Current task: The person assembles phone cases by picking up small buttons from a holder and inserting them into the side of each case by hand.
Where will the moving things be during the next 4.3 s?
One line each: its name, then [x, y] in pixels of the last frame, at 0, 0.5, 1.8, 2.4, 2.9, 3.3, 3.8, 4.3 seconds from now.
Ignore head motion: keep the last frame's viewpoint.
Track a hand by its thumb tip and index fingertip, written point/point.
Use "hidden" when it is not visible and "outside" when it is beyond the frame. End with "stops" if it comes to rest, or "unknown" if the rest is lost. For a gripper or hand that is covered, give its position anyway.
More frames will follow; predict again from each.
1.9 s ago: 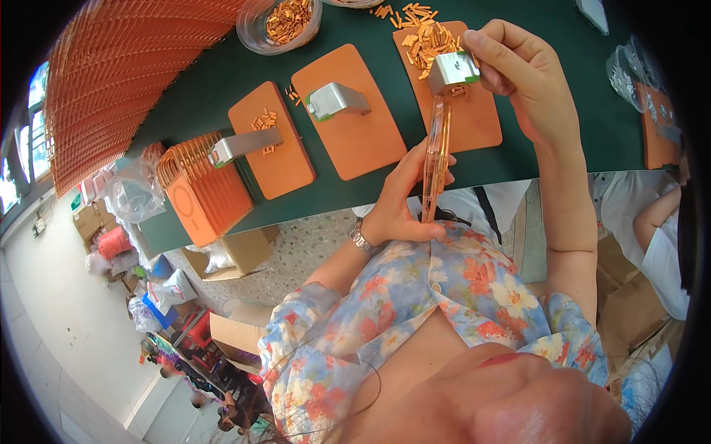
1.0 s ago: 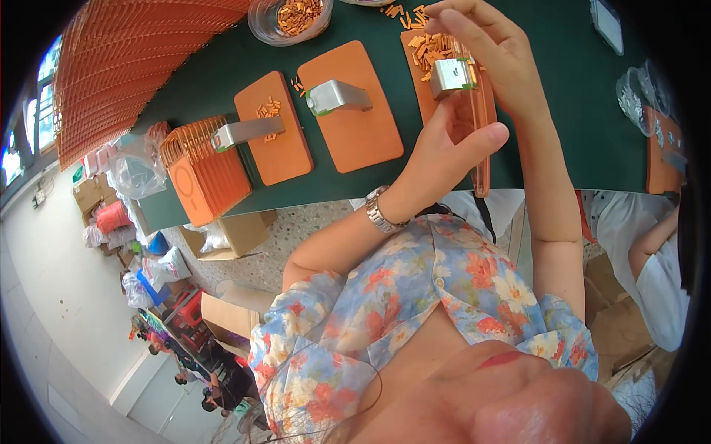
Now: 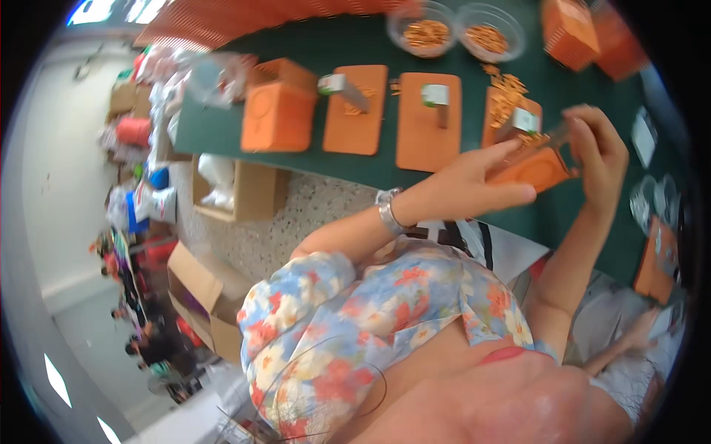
orange phone case with clear rim: [535, 165] [271, 49] hidden hidden hidden hidden hidden hidden
orange phone case with clear rim: hidden hidden hidden hidden hidden [396, 156] [417, 179] [427, 171]
left hand: [527, 193]/[524, 155] [321, 76]/[239, 46] outside [533, 3]/outside unknown
right hand: [579, 119]/[567, 113] [616, 81]/[586, 44] [510, 118]/[511, 120] [467, 101]/[470, 102] [477, 92]/[476, 87] [501, 68]/[499, 63] [487, 59]/[492, 52] [505, 52]/[505, 48]

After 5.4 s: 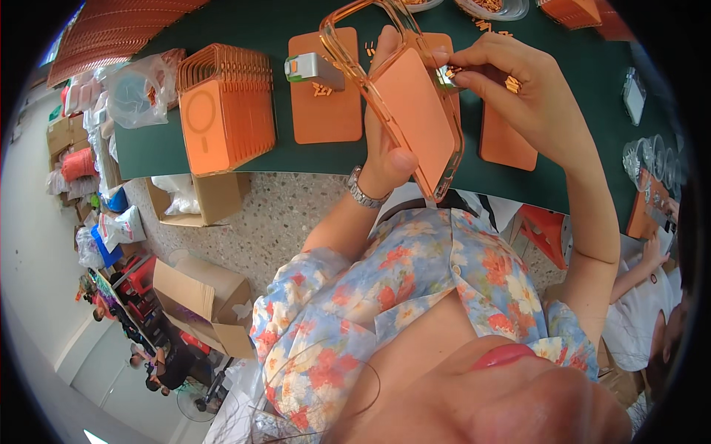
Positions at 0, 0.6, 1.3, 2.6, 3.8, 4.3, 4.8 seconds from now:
orange phone case with clear rim: [402, 100] [391, 97] [416, 116] [449, 131] [408, 122] [351, 106] [357, 102]
bunch of small orange buttons: [452, 73] [536, 69] stops
left hand: [407, 161]/[386, 35] [405, 155]/[367, 32] [439, 144]/[399, 69] [466, 154]/[433, 95] [433, 225]/[406, 97] [374, 158]/[360, 87] [380, 139]/[357, 77]
right hand: [469, 77]/[455, 61] [471, 56]/[467, 55] [456, 64]/[469, 63] [446, 44]/[413, 42] [537, 31]/outside [371, 22]/[363, 22] [372, 17]/[366, 22]

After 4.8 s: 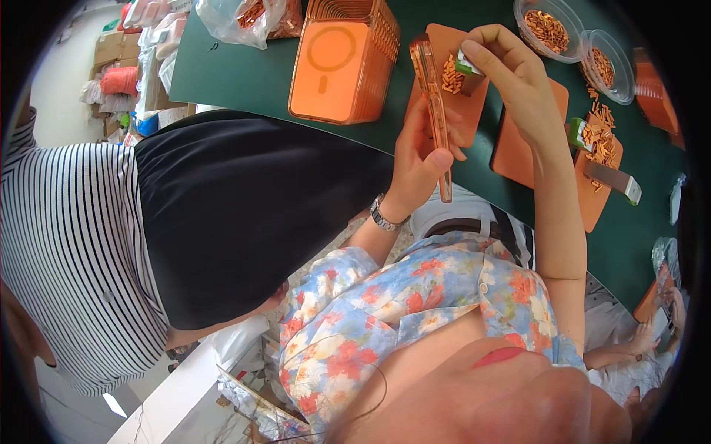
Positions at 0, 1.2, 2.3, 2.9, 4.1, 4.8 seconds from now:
orange phone case with clear rim: [434, 113] [454, 109] [452, 105] [462, 117] [424, 121] [438, 125]
left hand: [448, 153]/[438, 90] [459, 138]/[454, 96] [453, 119]/[450, 92] [461, 119]/[464, 102] [442, 178]/[431, 100] [450, 169]/[439, 99]
right hand: [472, 45]/[464, 46] [478, 52]/[470, 52] [493, 50]/[485, 47] [497, 57]/[491, 62] [502, 77]/[501, 64] [507, 63]/[511, 67]

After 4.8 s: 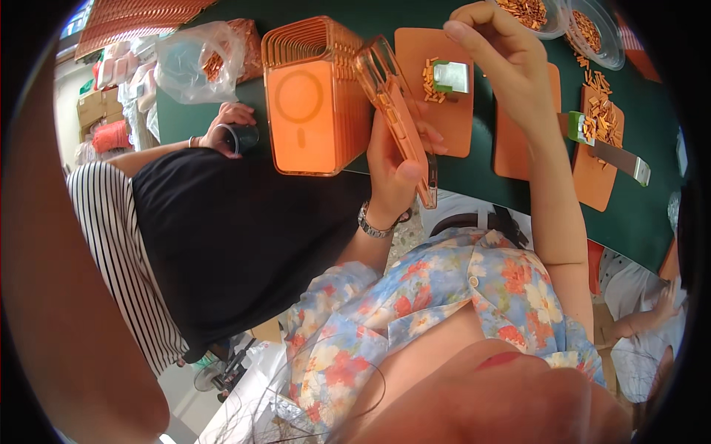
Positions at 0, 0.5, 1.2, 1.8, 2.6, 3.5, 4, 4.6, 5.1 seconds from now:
orange phone case with clear rim: [398, 120] [403, 116] [429, 102] [433, 105] [418, 73] [509, 211] [542, 243] [576, 238] [565, 249]
left hand: [414, 170]/[398, 88] [419, 152]/[403, 84] [429, 115]/[435, 89] [432, 109]/[440, 98] [418, 69]/[431, 71] [498, 224]/[501, 149] [531, 270]/[556, 218] [552, 292]/[575, 206] [526, 303]/[568, 212]
right hand: [456, 28]/[462, 32] [443, 51]/[449, 54] [442, 46]/[441, 58] [442, 40]/[444, 48] [429, 14]/[441, 30] [528, 233]/[529, 229] [604, 240]/[603, 226] [630, 212]/[623, 183] [608, 131]/[611, 126]

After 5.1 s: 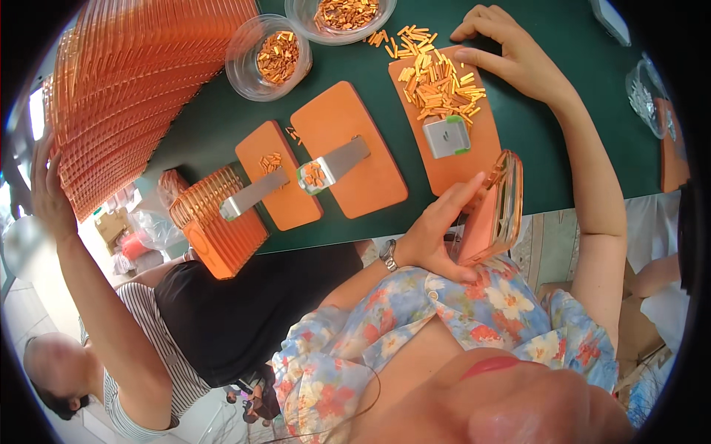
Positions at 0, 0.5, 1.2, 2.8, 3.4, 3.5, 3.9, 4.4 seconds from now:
orange phone case with clear rim: [492, 211] [496, 202] [505, 179] [489, 96] [411, 184] [396, 188] [309, 213] [167, 203]
long orange side button: hidden [480, 69] [454, 84] hidden hidden hidden hidden hidden
left hand: [473, 285]/[477, 171] [477, 279]/[480, 165] [487, 262]/[488, 151] [452, 157]/[474, 132] [434, 239]/[358, 183] [425, 234]/[332, 195] [339, 240]/[235, 240] [189, 200]/[141, 212]
right hand: [462, 56]/[467, 45] [489, 52]/[487, 61] [476, 88]/[482, 88] [500, 51]/[467, 40] [435, 130]/[413, 123] [419, 135]/[397, 127] [379, 175]/[351, 146] [431, 188]/[416, 181]

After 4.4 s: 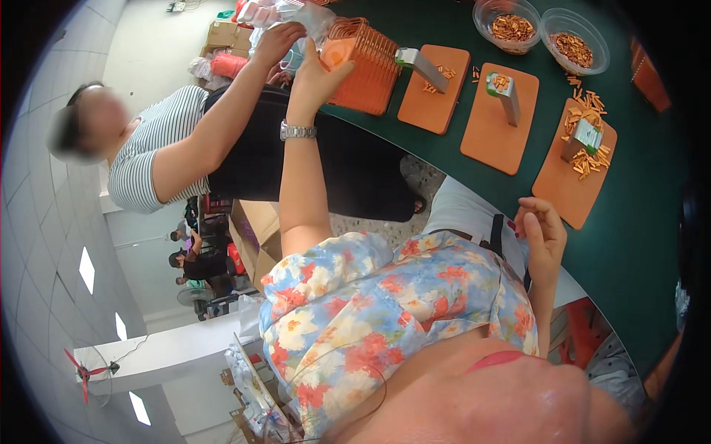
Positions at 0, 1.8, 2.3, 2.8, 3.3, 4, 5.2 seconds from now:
orange phone case with clear rim: [337, 53] hidden [232, 90] stops
orange phone case with clear rim: hidden [431, 43] [535, 205] [524, 214] [525, 210] [542, 207] [578, 198]
long orange side button: hidden hidden hidden [622, 153] [612, 137] [594, 145] hidden
left hand: [353, 67]/[304, 45] [637, 191]/[604, 37] [512, 265]/[536, 171] [500, 278]/[528, 185] [500, 278]/[522, 176] [508, 261]/[545, 180] [580, 224]/[586, 208]
right hand: [528, 216]/[521, 203] [575, 244]/[570, 234] [606, 131]/[608, 129] [643, 164]/[639, 164] [619, 137]/[608, 142] [599, 143]/[606, 145] [582, 101]/[585, 127]

